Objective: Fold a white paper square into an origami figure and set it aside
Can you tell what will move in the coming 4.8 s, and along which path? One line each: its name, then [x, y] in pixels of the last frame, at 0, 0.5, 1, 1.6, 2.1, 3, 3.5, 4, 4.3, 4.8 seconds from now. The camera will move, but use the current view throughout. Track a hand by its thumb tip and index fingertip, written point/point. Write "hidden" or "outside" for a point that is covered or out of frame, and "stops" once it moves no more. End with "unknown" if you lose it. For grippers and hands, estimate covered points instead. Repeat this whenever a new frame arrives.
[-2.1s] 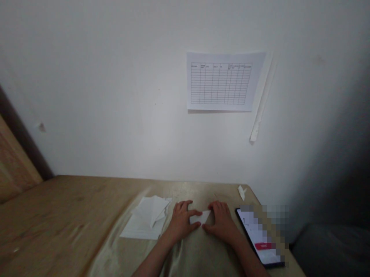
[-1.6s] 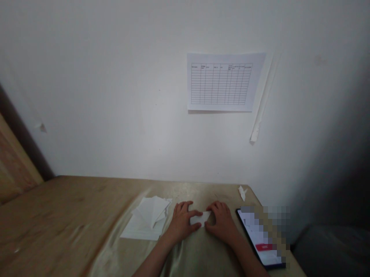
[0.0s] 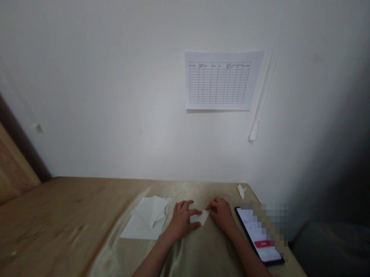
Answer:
small folded white origami paper: [200, 218] [201, 217] [201, 217] [201, 217] [200, 218] [201, 217] [201, 217] [198, 210] [197, 210] [198, 207]
left hand: [199, 227]/[201, 214] [199, 226]/[202, 213] [200, 226]/[201, 213] [200, 226]/[202, 213] [199, 226]/[202, 214] [199, 226]/[201, 213] [198, 224]/[201, 213] [195, 216]/[199, 211] [198, 219]/[198, 211] [196, 212]/[198, 211]
right hand: [213, 211]/[207, 210] [213, 210]/[208, 208] [208, 220]/[207, 207] [206, 223]/[207, 208] [211, 215]/[208, 209] [213, 209]/[210, 208] [214, 206]/[212, 207] [212, 212]/[206, 207] stops

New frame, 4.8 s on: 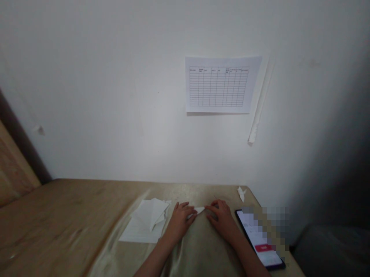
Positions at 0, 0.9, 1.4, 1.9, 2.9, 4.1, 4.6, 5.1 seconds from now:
small folded white origami paper: [198, 210] [201, 214] [202, 221] [201, 219] [199, 218] [198, 213] [199, 217] [199, 217]
left hand: [196, 215]/[198, 214] [195, 210]/[196, 205] [191, 224]/[205, 217] [196, 224]/[203, 215] [198, 228]/[200, 217] [198, 220]/[198, 219] [197, 224]/[199, 221] [196, 224]/[198, 218]
right hand: [210, 216]/[205, 208] [211, 210]/[209, 212] [210, 216]/[209, 212] [209, 217]/[205, 215] [209, 223]/[203, 216] [207, 218]/[204, 218] [207, 218]/[207, 220] [206, 214]/[206, 217]

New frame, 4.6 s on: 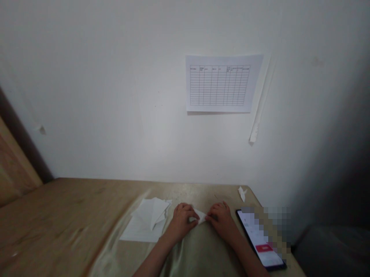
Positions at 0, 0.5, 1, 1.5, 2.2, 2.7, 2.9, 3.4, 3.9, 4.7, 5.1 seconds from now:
right hand: [207, 217]/[207, 220] [207, 213]/[207, 217] [207, 213]/[207, 215] [207, 211]/[207, 215] [207, 212]/[207, 215] [208, 213]/[208, 212] [209, 212]/[209, 211] [204, 219]/[209, 212] [213, 212]/[212, 211] [213, 210]/[213, 210] [210, 217]/[213, 211]

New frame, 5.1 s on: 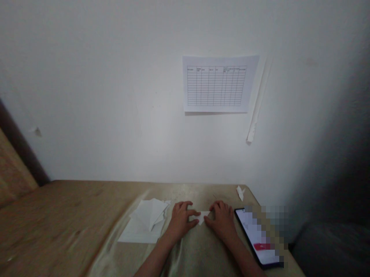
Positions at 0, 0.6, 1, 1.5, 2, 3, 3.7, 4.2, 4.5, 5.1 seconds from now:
right hand: [208, 216]/[211, 211] [203, 223]/[210, 212] [205, 221]/[209, 211] [210, 215]/[209, 211] [214, 209]/[212, 209] [208, 217]/[209, 210] [203, 224]/[207, 212] [209, 215]/[208, 211] [213, 212]/[210, 210] [210, 211]/[205, 207]

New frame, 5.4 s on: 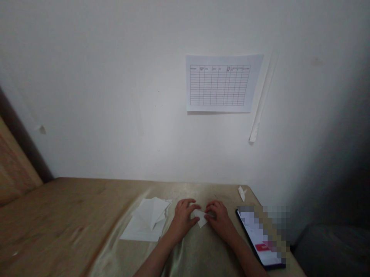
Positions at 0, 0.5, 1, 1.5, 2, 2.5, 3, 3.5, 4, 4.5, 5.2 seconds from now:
left hand: [197, 219]/[201, 208] [198, 217]/[199, 212] [195, 218]/[197, 213] [200, 218]/[202, 217] [204, 220]/[204, 216] [204, 222]/[202, 211] [203, 220]/[202, 210] [201, 218]/[202, 209] [197, 221]/[201, 212] [198, 224]/[201, 217] [201, 224]/[202, 218]
right hand: [208, 216]/[205, 214] [206, 214]/[207, 215] [203, 217]/[201, 218] [204, 218]/[205, 212] [205, 218]/[204, 212] [204, 214]/[205, 212] [204, 214]/[205, 212] [208, 215]/[206, 209] [209, 219]/[204, 210] [210, 222]/[204, 218] [212, 222]/[205, 220]

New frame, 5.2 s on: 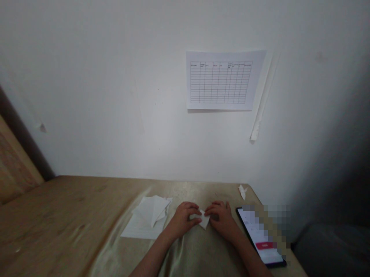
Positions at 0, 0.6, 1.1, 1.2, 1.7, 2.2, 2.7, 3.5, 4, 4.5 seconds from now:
left hand: [201, 222]/[203, 216] [202, 225]/[204, 212] [203, 221]/[204, 213] [203, 221]/[203, 213] [204, 218]/[204, 211] [201, 212]/[204, 212] [203, 221]/[204, 211] [204, 221]/[203, 212] [201, 222]/[199, 218] [200, 219]/[197, 218]

